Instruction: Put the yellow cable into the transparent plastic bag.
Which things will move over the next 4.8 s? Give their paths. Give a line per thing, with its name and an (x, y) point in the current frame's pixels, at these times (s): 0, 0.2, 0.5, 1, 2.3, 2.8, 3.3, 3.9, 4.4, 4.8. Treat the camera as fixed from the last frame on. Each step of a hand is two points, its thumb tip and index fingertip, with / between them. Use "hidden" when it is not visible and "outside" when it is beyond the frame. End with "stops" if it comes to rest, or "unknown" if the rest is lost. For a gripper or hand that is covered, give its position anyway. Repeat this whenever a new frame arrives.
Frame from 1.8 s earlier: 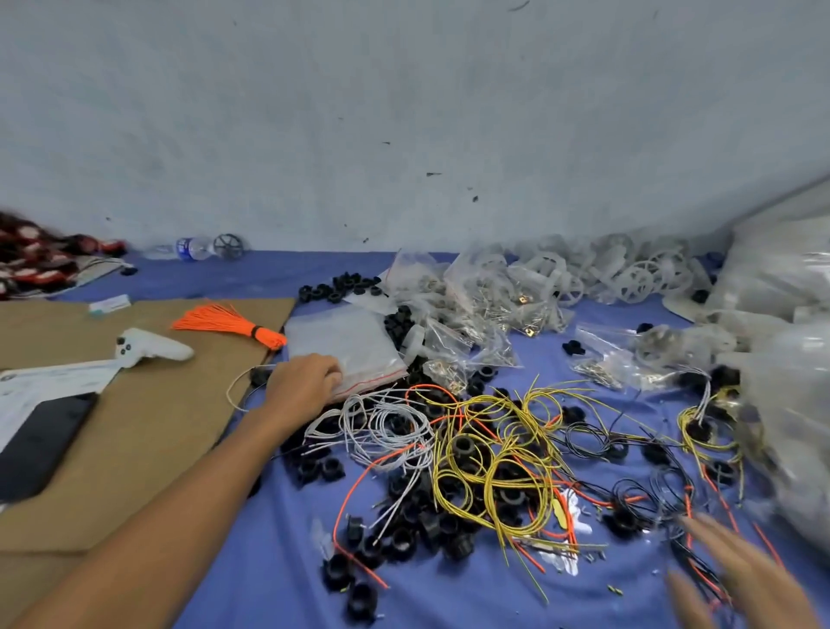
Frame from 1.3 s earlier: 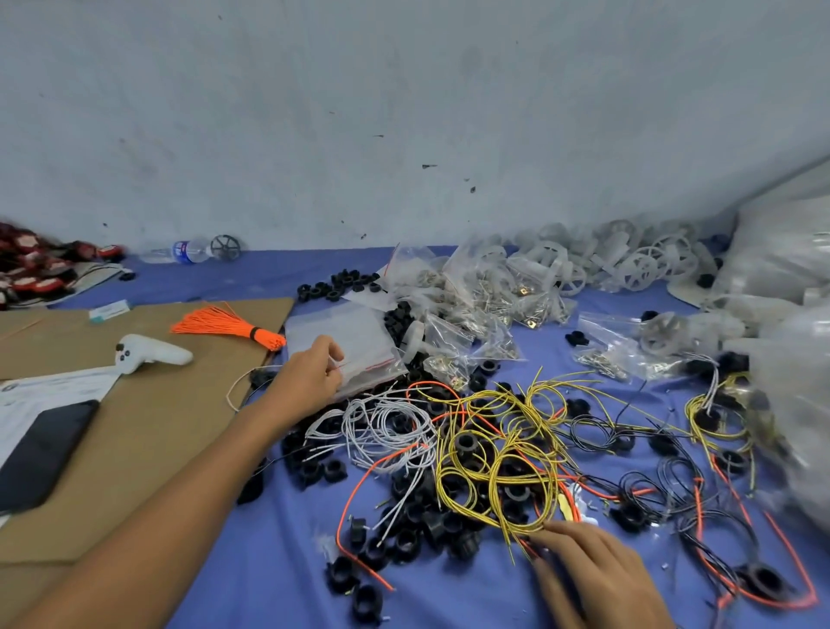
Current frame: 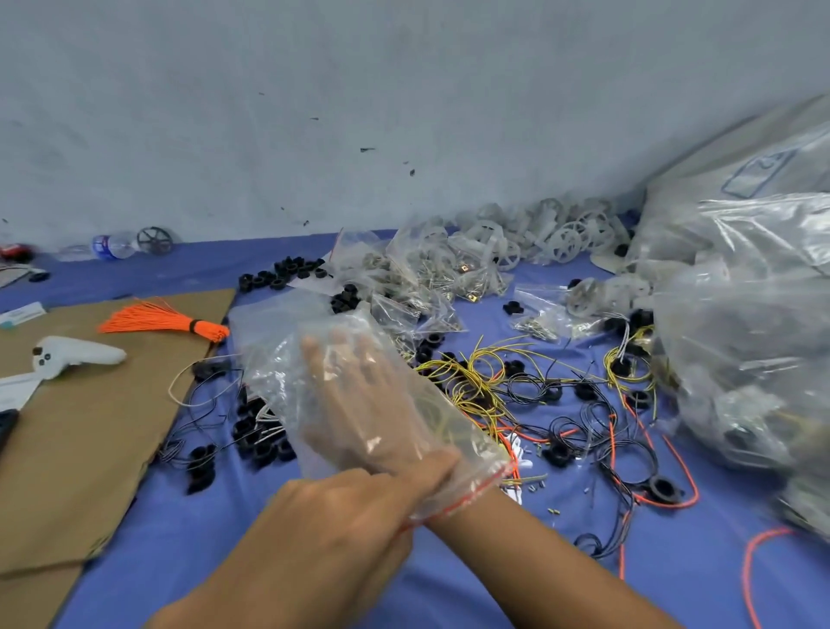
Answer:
transparent zip bag with red seal: (337, 362) (349, 371) (332, 400) (346, 411) (399, 433) (353, 374) (176, 289) (177, 309) (341, 345) (373, 362)
coiled yellow cable: hidden hidden (457, 444) (507, 390) hidden (360, 401) (191, 354) (208, 369) (332, 381) (359, 376)
coiled white cable: (321, 397) (321, 397) (321, 397) (321, 397) (321, 397) (289, 407) (274, 412) (332, 344) (487, 301) (491, 349)

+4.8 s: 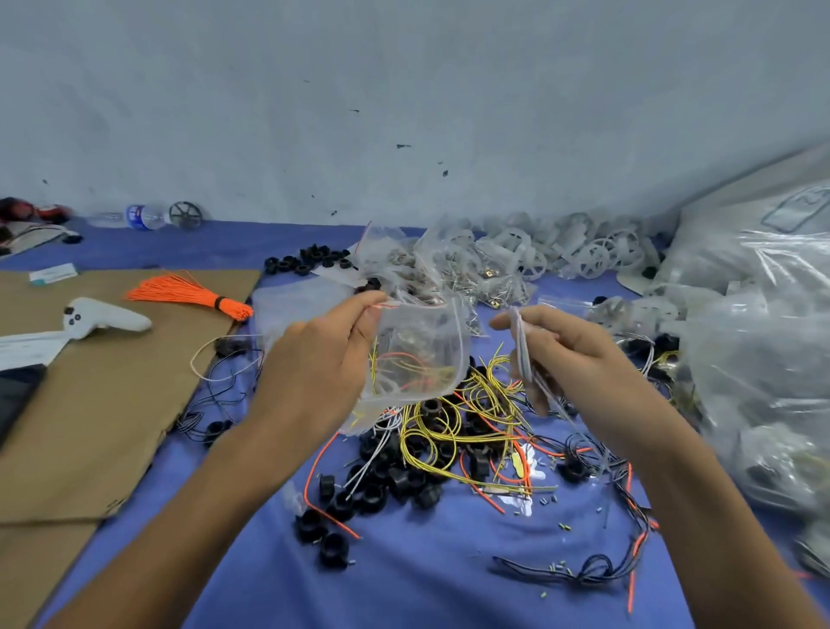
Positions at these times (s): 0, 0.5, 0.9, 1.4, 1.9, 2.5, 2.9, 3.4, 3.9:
transparent zip bag with red seal: (405, 357) (401, 391) (412, 399) (376, 369) (388, 378) (407, 381) (416, 385) (418, 388) (434, 406)
coiled yellow cable: (383, 370) (372, 387) (368, 382) (364, 377) (367, 372) (385, 380) (402, 381) (406, 387) (427, 409)
coiled white cable: (525, 357) (393, 387) (379, 388) (360, 389) (358, 392) (380, 402) (394, 408) (396, 415) hidden
small black plastic ring: hidden hidden hidden hidden (491, 338) (396, 379) hidden hidden hidden
coiled black cable: (548, 402) (548, 402) (548, 402) (548, 402) (547, 401) (545, 400) (544, 400) (574, 395) (543, 415)
left hand: (375, 308)/(390, 293) (437, 417)/(450, 386) (417, 412)/(434, 379) (335, 320)/(355, 308) (350, 338)/(380, 331) (380, 342)/(403, 334) (384, 348)/(404, 337) (387, 352)/(407, 339) (412, 364)/(428, 351)
right hand: (520, 325)/(491, 328) (415, 428)/(395, 425) (424, 392)/(417, 412) (498, 330)/(478, 330) (501, 337)/(484, 340) (447, 355)/(426, 330) (557, 397)/(556, 401) (568, 384)/(566, 384) (550, 392)/(524, 391)

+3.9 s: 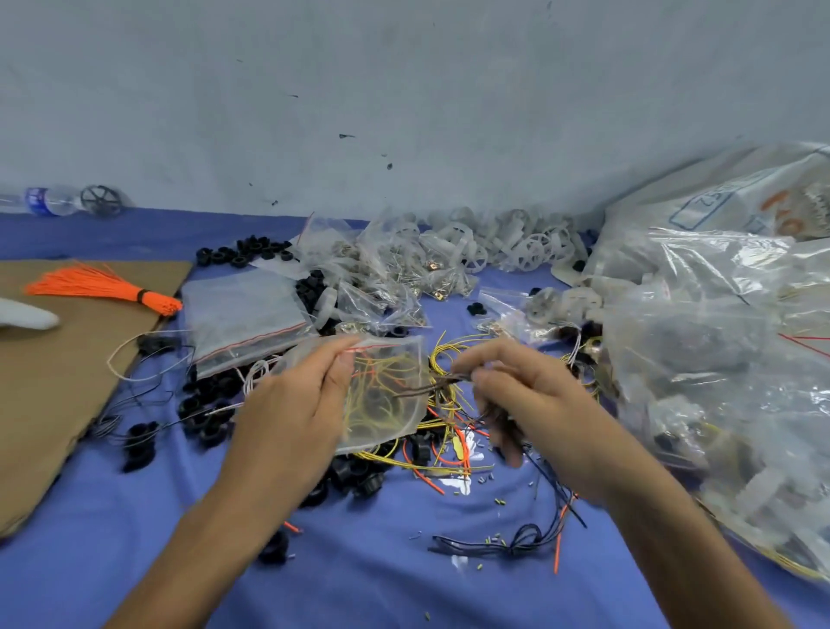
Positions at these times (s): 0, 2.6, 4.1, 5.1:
transparent zip bag with red seal: (370, 392) hidden (306, 429) (281, 413)
white plastic wheel: hidden hidden (292, 439) (250, 415)
white plastic wheel: hidden hidden (434, 521) (288, 402)

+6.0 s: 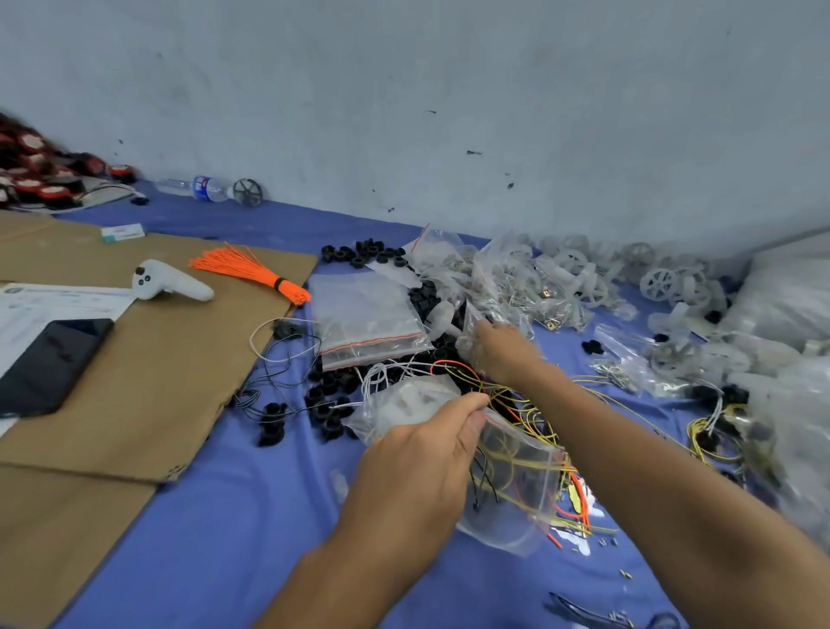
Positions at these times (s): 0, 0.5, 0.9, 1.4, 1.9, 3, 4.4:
transparent zip bag with red seal: (460, 454) (473, 458) (449, 442) (444, 448) (458, 448) (567, 488) (549, 509)
coiled yellow cable: hidden hidden hidden hidden hidden (559, 494) (540, 524)
coiled black cable: (482, 477) (505, 481) hidden hidden hidden (619, 547) (605, 551)
white plastic wheel: (405, 409) (411, 418) (409, 433) (404, 451) (411, 428) (546, 529) (528, 530)
white plastic wheel: (431, 397) (438, 406) (438, 418) (434, 430) (442, 417) (581, 541) (560, 543)
small bag of metal parts: (477, 337) (654, 428) (529, 485) (468, 450) (476, 443) (572, 464) (550, 480)
left hand: (478, 415)/(488, 382) (501, 424)/(508, 391) (518, 456)/(524, 413) (539, 530)/(534, 440) (463, 497)/(464, 502) (493, 392)/(493, 389) (512, 408)/(506, 400)
right hand: (481, 345)/(483, 338) (693, 454)/(680, 455) (528, 490)/(499, 470) (473, 503)/(457, 493) (543, 475)/(527, 454) (657, 372)/(641, 368) (532, 412)/(543, 408)

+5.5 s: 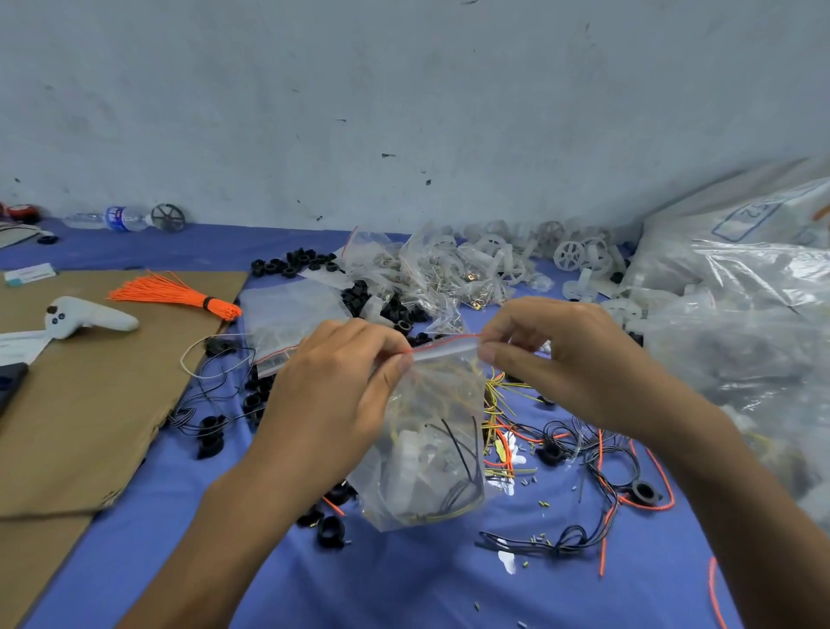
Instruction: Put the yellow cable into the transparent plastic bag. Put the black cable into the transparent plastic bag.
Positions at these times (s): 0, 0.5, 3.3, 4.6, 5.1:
transparent zip bag with red seal: (288, 318) (288, 318) (288, 318) (378, 367) (402, 383)
left hand: (409, 356)/(408, 360) (448, 364)/(444, 356) unknown

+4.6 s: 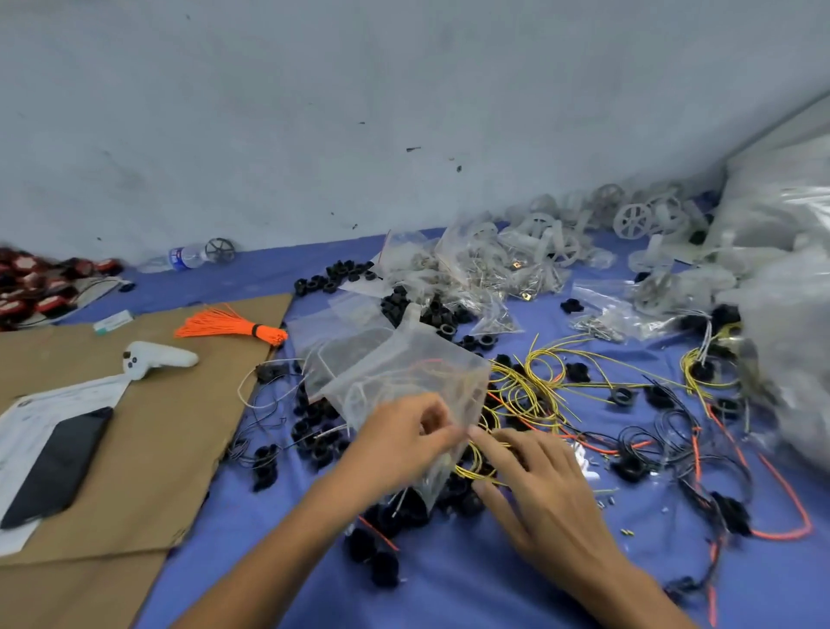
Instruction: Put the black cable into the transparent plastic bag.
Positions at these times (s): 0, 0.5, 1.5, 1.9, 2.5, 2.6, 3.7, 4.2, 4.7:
transparent zip bag with red seal: (412, 389) (437, 404) (464, 426) (497, 425) (423, 401) (401, 413) (393, 419) (436, 446) (438, 434)
coiled yellow cable: hidden hidden hidden hidden hidden (498, 444) (659, 367) (463, 472) hidden
left hand: (460, 433)/(447, 439) (482, 454)/(476, 439) (468, 457)/(477, 431) (520, 531)/(566, 458) (386, 444)/(411, 406) (361, 432)/(388, 385) (412, 424)/(419, 391) (476, 498)/(491, 461) (403, 453)/(426, 395)
right hand: (480, 480)/(477, 425) (493, 464)/(493, 453) (510, 507)/(508, 517) unknown

